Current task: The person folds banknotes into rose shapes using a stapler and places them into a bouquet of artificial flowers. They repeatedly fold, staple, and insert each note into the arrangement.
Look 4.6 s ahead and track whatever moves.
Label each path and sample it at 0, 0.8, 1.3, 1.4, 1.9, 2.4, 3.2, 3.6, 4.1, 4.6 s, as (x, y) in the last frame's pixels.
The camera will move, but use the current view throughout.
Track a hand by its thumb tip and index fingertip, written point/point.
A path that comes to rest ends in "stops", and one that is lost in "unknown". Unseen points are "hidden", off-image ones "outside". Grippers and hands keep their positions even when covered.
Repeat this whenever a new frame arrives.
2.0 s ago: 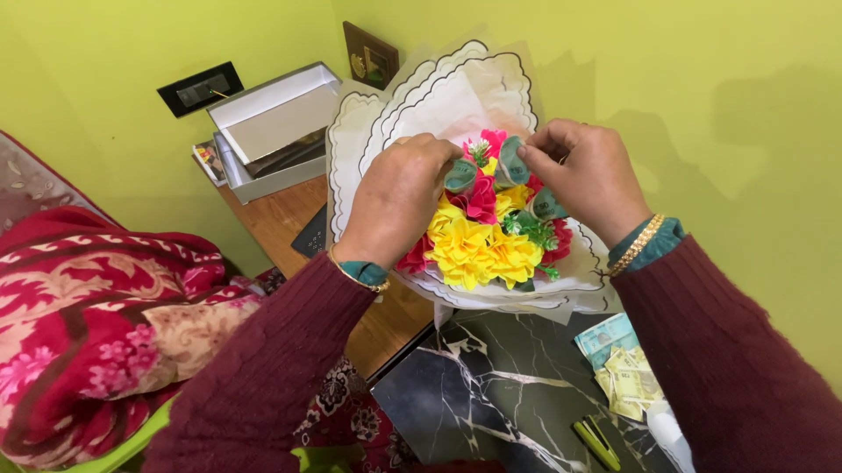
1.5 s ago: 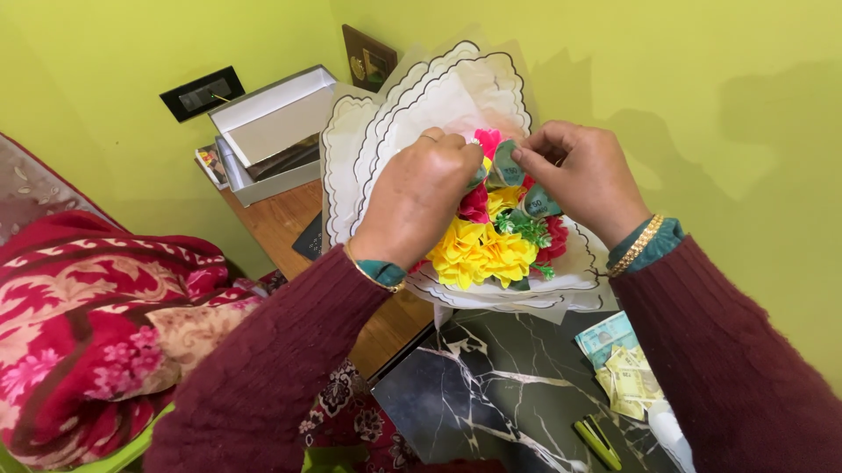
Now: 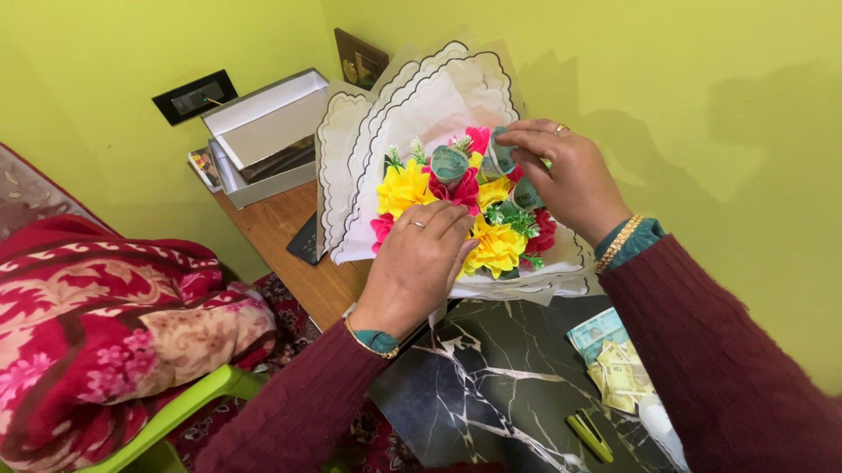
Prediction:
teal 50-rupee banknote: (597, 332) (597, 332) (597, 332) (597, 332) (597, 332) (600, 331) (618, 328) (636, 380) (601, 370) (543, 376)
left hand: (474, 247)/(470, 217) (472, 235)/(475, 212) (506, 294)/(518, 281) (542, 365)/(557, 347) (570, 378)/(578, 373) (578, 351)/(567, 343) (582, 349)/(574, 333) (590, 395)/(587, 367) (518, 392)/(526, 395) (518, 403)/(517, 399)
right hand: (517, 155)/(501, 139) (527, 148)/(509, 137) (606, 218)/(596, 201) (668, 257)/(663, 247) (633, 408)/(635, 393) (598, 410)/(605, 382) (640, 381)/(621, 371) (642, 376)/(629, 367) (608, 367)/(602, 356) (562, 370)/(557, 361)

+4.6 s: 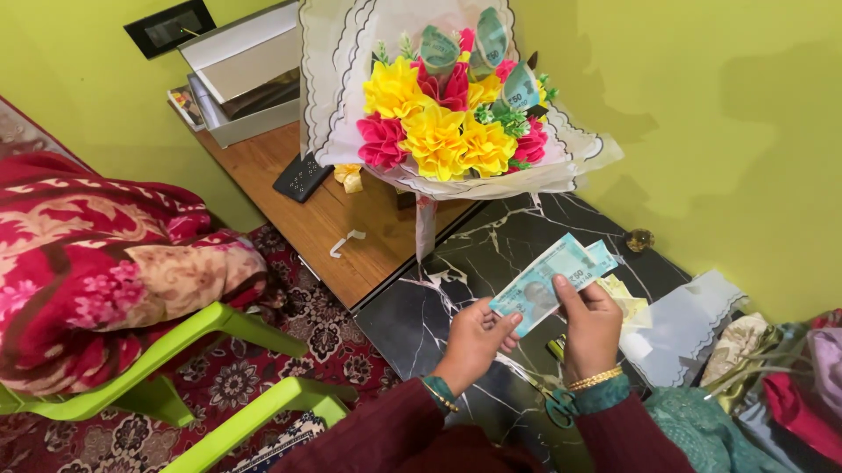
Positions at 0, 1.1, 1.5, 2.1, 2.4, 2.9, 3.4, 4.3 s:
teal 50-rupee banknote: (543, 285) (548, 277) (559, 283) (604, 291) (608, 288) (617, 309) (616, 303) (616, 278)
left hand: (519, 317)/(517, 315) (529, 315)/(525, 306) (534, 317)/(530, 309) (566, 318)/(562, 307) (584, 317)/(571, 296) (598, 314)/(598, 314) (590, 305)/(582, 294) (576, 294)/(554, 267)
right hand: (562, 281)/(556, 275) (578, 265)/(582, 262) (666, 256)/(669, 255) (618, 299)/(622, 296) (622, 306)/(635, 307) (639, 336)/(643, 298) (634, 334)/(614, 317) (594, 318)/(618, 302)

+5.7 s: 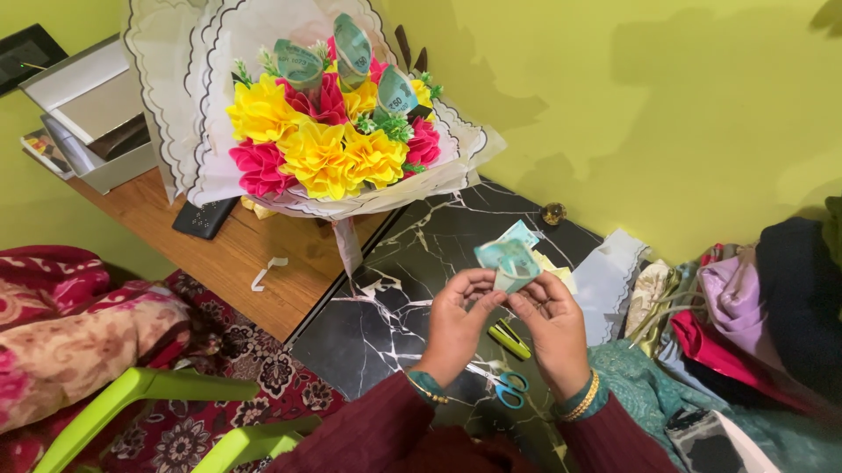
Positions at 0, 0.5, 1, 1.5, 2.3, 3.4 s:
right hand: (516, 298)/(520, 268) (520, 303)/(523, 278) (516, 304)/(520, 283) (519, 301)/(523, 284) (518, 304)/(523, 288) (509, 300)/(511, 282)

